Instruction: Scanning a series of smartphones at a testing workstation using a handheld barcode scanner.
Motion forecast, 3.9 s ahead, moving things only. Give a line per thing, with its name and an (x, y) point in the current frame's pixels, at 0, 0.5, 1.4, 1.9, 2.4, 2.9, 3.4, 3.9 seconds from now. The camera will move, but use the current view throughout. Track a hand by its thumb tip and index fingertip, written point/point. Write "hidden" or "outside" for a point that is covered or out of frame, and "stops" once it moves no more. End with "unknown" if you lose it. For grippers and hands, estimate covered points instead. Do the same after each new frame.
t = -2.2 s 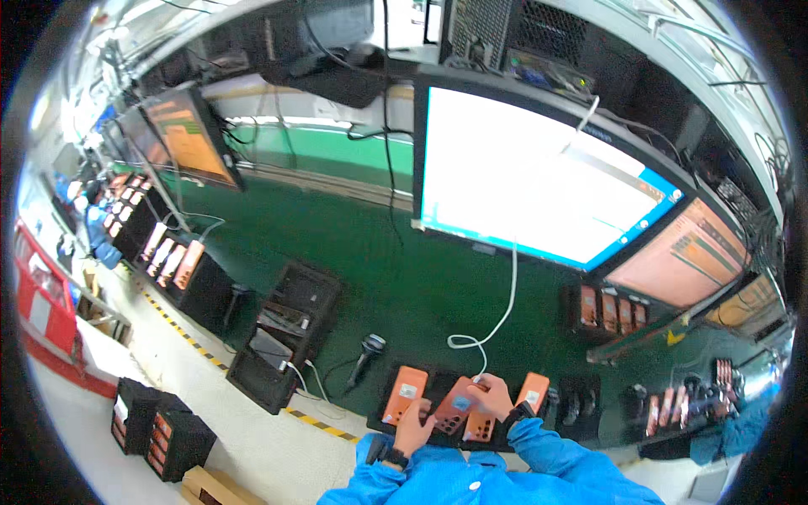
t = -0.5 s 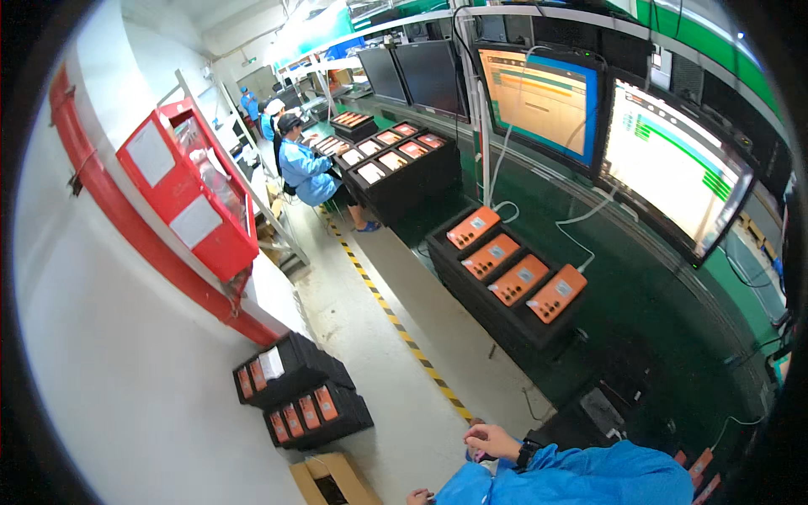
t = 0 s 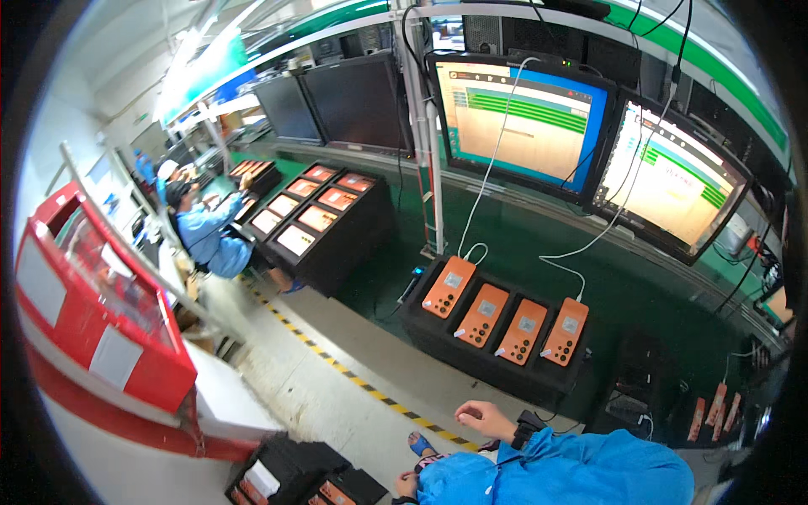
left hand: (412, 472)/(415, 473) (394, 336)/(391, 332) (448, 211)/(452, 208) (459, 152)/(463, 150) (455, 147)/(460, 146) (451, 146)/(458, 144) stops
right hand: (460, 418)/(456, 416) (524, 337)/(523, 334) (512, 336)/(523, 321) stops

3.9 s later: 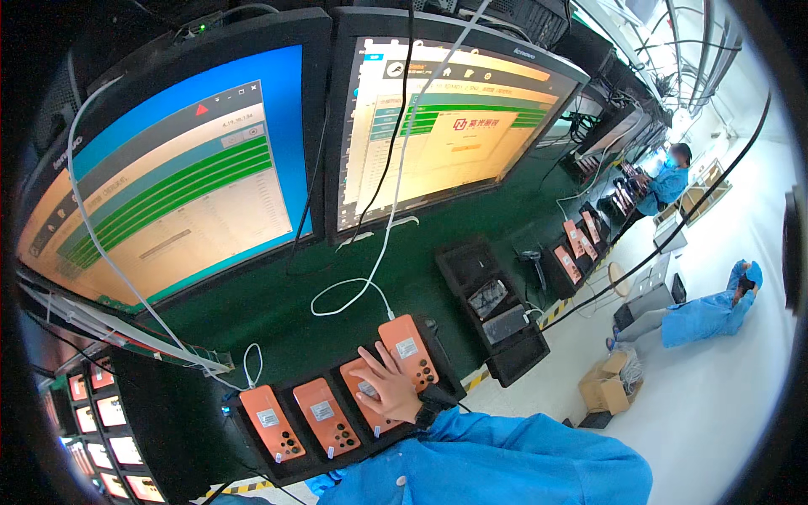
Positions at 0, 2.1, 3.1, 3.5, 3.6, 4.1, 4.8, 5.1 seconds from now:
black and blue barcode scanner: (229, 412) (229, 412) (229, 412) (229, 412) (229, 412) (258, 398) (270, 430) (295, 425)
white USB cable: (170, 332) (170, 332) (189, 351) (199, 362) (192, 361) (214, 372) (215, 366) (216, 359)
left hand: (141, 478)/(132, 450) (150, 479)/(149, 468) (286, 421)/(252, 407) (268, 421)/(253, 411) (254, 427)/(242, 416) (274, 409)/(262, 412) (299, 448)/(290, 438) (321, 442)/(312, 433)

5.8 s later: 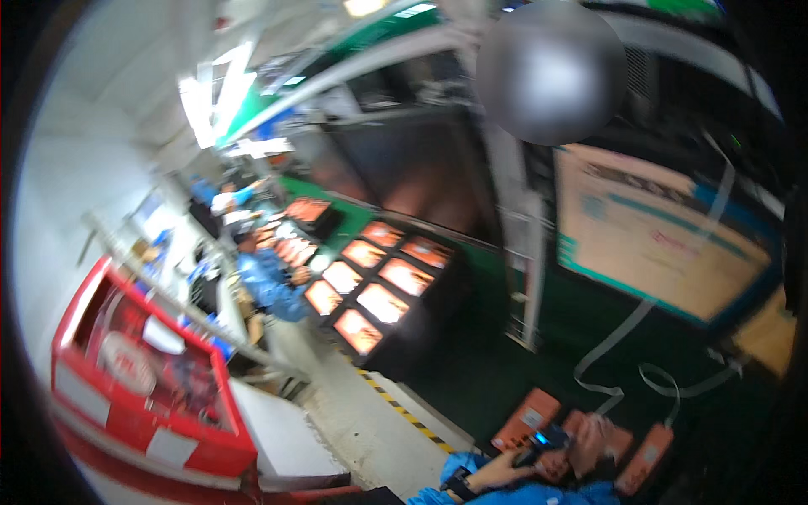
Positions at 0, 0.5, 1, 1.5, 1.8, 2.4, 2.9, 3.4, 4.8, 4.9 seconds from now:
orange smartphone: (563, 444) (563, 444) (563, 444) (563, 444) (563, 444) (567, 453) (570, 458) (580, 428) stops
orange smartphone: (645, 458) (645, 458) (645, 458) (645, 458) (645, 458) (645, 458) (645, 458) (644, 457) (631, 474) (631, 474)
black and blue barcode scanner: (540, 444) (538, 445) (538, 445) (496, 381) (500, 374) stops
white USB cable: (600, 350) (593, 349) (587, 357) (593, 360) (586, 352) (591, 343) (597, 336) (618, 341) stops
white USB cable: (659, 380) (659, 380) (659, 380) (659, 380) (659, 380) (659, 380) (659, 380) (660, 379) (700, 417) (700, 417)
left hand: (534, 468)/(533, 460) (534, 471)/(532, 464) (529, 469)/(531, 460) (491, 404)/(489, 391) (496, 384)/(496, 371) (565, 451)/(576, 434) (565, 456)/(576, 441) (582, 408)/(595, 385) (577, 417)/(581, 393) (581, 416)/(585, 392)
right hand: (585, 423)/(584, 422) (590, 420)/(589, 420) (586, 416)/(587, 424) (587, 415)/(589, 423) (583, 414)/(585, 417) (597, 435)/(589, 433) (580, 453)/(584, 446) (655, 435)/(666, 433) (658, 475)/(663, 471) (650, 484)/(657, 479)

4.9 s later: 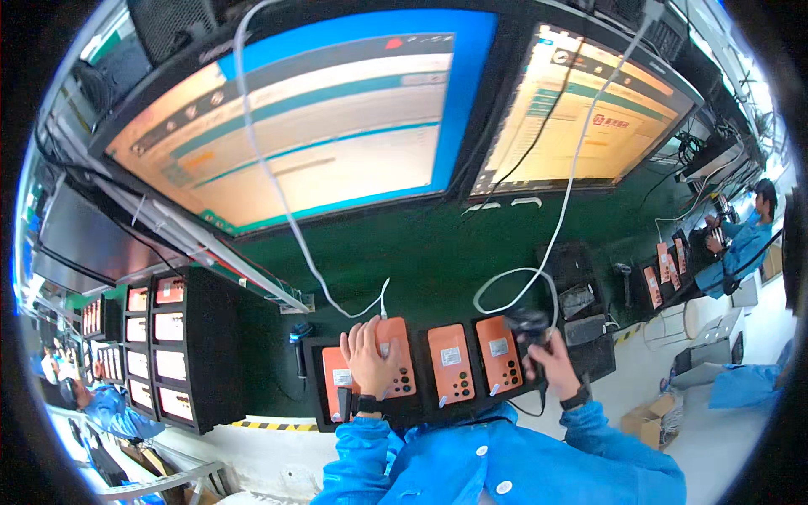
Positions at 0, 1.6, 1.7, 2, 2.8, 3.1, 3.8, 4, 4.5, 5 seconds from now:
orange smartphone: (451, 364) (450, 348) (449, 348) (449, 335) hidden hidden hidden hidden (445, 341) (445, 341)
white USB cable: (505, 289) (505, 289) (505, 289) (492, 290) (389, 392) (385, 368) (411, 348) (432, 333) (418, 278) (418, 278)
left hand: (393, 342)/(376, 320) (470, 350)/(454, 332) (471, 348)/(457, 330) (464, 335)/(448, 322) (474, 345)/(465, 337) (475, 348)/(465, 336) (477, 349)/(466, 340) (467, 348)/(452, 335) (435, 368)/(418, 354) (422, 380)/(406, 367)
right hand: (530, 348)/(534, 338) (525, 295)/(522, 292) (525, 295)/(520, 291) (534, 271)/(522, 270) (474, 324)/(471, 328) (476, 329)/(478, 333) (476, 336)/(476, 336) (474, 337)/(471, 330) (454, 307)/(459, 283) (483, 355)/(484, 330)

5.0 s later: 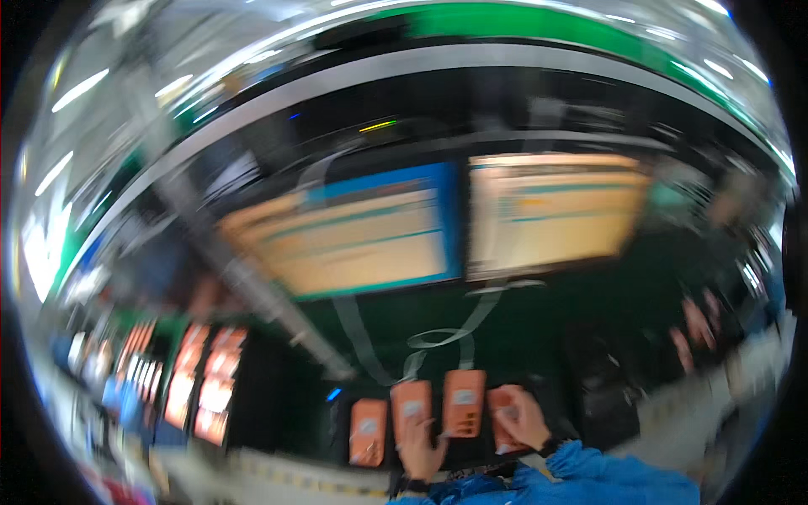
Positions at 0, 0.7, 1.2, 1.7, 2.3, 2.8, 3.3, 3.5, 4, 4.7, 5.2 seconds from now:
black barcode scanner: hidden hidden hidden (720, 314) (720, 314) (720, 314) hidden hidden hidden (710, 321) (713, 335)
left hand: (445, 434)/(432, 422) (532, 466)/(537, 457) (646, 494)/(650, 485) (678, 460)/(677, 455) (723, 387)/(719, 383) (694, 365)/(687, 356) (691, 369)/(683, 356) (692, 369)/(683, 358) (682, 374)/(673, 359) (694, 364)/(683, 356) (699, 364)/(692, 357)
right hand: (500, 415)/(503, 393) outside outside outside (691, 452)/(687, 454) (722, 359)/(718, 359) (698, 310)/(698, 312) (695, 306)/(696, 314) (701, 308)/(698, 311) (705, 325)/(706, 321) (715, 343)/(710, 337)

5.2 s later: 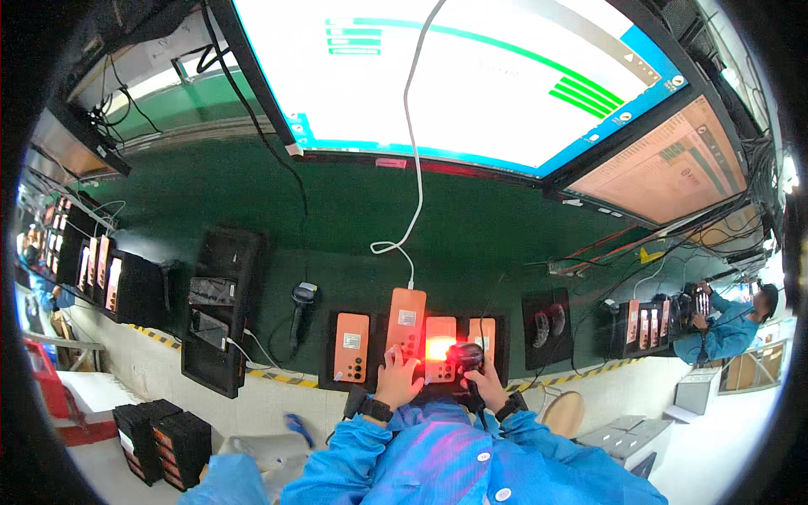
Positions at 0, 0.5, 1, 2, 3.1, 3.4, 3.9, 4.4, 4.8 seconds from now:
orange smartphone: (405, 324) (405, 324) (405, 324) (405, 324) (401, 337) (408, 343) (398, 351) (433, 352) (457, 348)
orange smartphone: (439, 350) (439, 350) (444, 351) (459, 366) (449, 339) (449, 339) (449, 339) (489, 339) (506, 335)
orange smartphone: (482, 341) (482, 341) (482, 341) (482, 341) (482, 341) (482, 341) (482, 341) (515, 349) (533, 342)
black foam phone tray: (418, 352) (418, 352) (418, 352) (418, 352) (418, 352) (418, 352) (418, 353) (453, 354) (475, 351)
black barcode scanner: (467, 361) (533, 327) (517, 327) (519, 333) (519, 333) (519, 333) hidden hidden hidden
white USB cable: (419, 202) (419, 202) (419, 202) (419, 202) (451, 231) (455, 208) (524, 227) (522, 236) (513, 227)
left hand: (419, 382)/(415, 364) (435, 361)/(427, 351) (445, 343)/(434, 328) (460, 366)/(455, 359) (402, 359)/(396, 342) (403, 363)/(400, 347) (367, 361)/(349, 340) (381, 361)/(349, 347) (336, 334)/(315, 320)
right hand: (467, 375)/(469, 359) (519, 338)/(526, 332) (514, 327)/(512, 329) (472, 361)/(469, 355) (425, 302)/(415, 311) (452, 311)/(441, 315) (500, 354)/(511, 354) (522, 345)/(534, 350) (524, 343)/(534, 338)

